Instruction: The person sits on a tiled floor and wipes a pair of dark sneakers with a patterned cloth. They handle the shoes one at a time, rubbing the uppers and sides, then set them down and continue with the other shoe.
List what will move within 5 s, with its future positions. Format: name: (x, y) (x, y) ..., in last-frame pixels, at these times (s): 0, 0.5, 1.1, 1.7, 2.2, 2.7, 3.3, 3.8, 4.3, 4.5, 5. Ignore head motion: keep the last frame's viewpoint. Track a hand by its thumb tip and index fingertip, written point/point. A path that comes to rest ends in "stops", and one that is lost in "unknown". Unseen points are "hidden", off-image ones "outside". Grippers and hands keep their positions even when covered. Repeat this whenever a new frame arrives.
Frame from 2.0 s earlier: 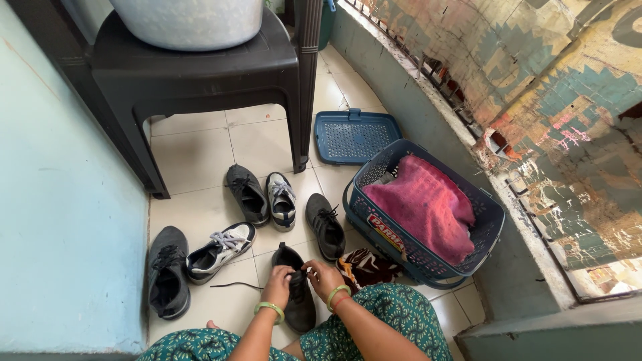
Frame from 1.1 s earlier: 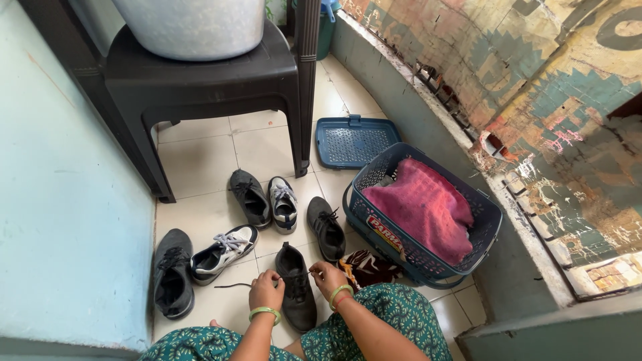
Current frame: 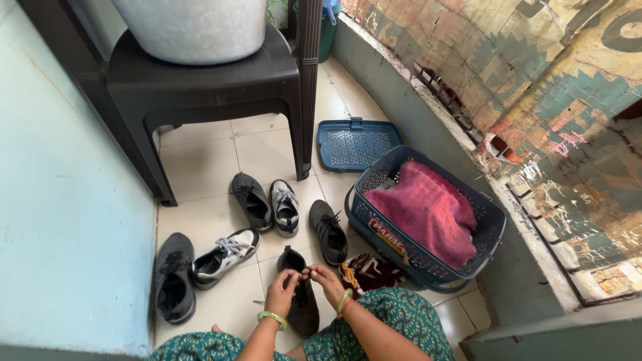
black shoelace: (302, 278) (303, 273) (302, 274) (299, 276) (300, 277) (301, 281) (300, 281) (303, 285) (304, 289) stops
left hand: (296, 275)/(299, 275) (297, 278)/(296, 270) (302, 276)/(302, 272) (299, 275)/(295, 271) (300, 275)/(298, 273) (298, 274)/(300, 277) (287, 270)/(284, 274) (297, 272)/(293, 274) (299, 265)/(295, 268) stops
right hand: (310, 272)/(304, 272) (306, 271)/(309, 266) (306, 270)/(302, 266) (302, 276)/(305, 270) (307, 275)/(304, 272) (309, 275)/(307, 273) (313, 282)/(319, 280) (318, 295)/(319, 290) (316, 303)/(315, 305) (317, 305)/(317, 306) (317, 308)/(317, 310)

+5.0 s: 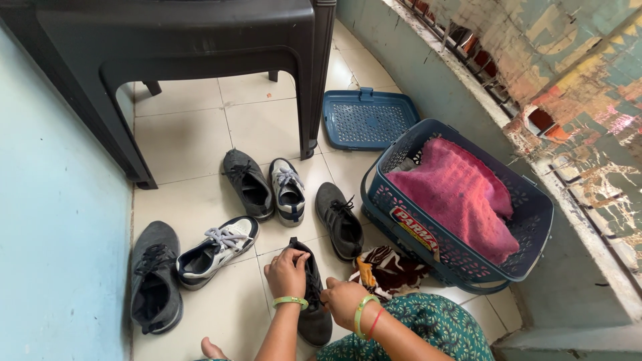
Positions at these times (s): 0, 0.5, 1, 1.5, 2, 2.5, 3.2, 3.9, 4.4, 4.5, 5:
black shoelace: (312, 287) (314, 286) (313, 288) (310, 286) (305, 281) (297, 272) (307, 282) (309, 281) (310, 281) (311, 278) (315, 272)
left hand: (308, 254)/(303, 257) (308, 251)/(303, 255) (298, 242)/(290, 246) (307, 276)/(305, 274) (293, 257)/(291, 260) (261, 227)/(256, 227) (305, 273)/(306, 270) (310, 273)/(306, 273) (299, 269)/(295, 270) (304, 265)/(297, 269) (309, 273)/(310, 268)
right hand: (329, 308)/(328, 308) (330, 311)/(329, 312) (326, 292)/(330, 292) (317, 300)/(323, 296) (322, 302)/(326, 298) (326, 312)/(330, 306) (311, 291)/(323, 291) (308, 287)/(319, 286) (321, 280)/(327, 279) (318, 270)/(322, 272) (322, 255)/(320, 257)

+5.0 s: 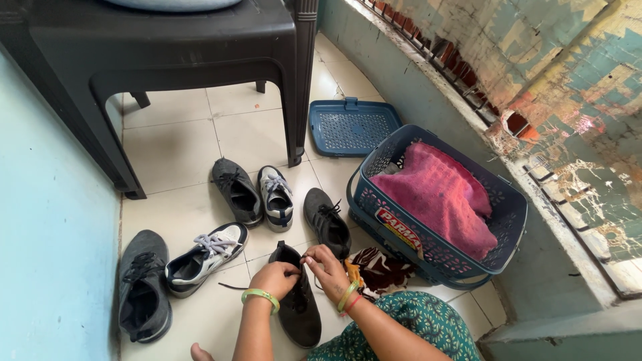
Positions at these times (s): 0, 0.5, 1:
left hand: (296, 278)/(297, 273) (292, 263)/(292, 269) (288, 269)/(288, 265)
right hand: (308, 259)/(306, 261) (318, 250)/(315, 259) (307, 273)/(320, 257)

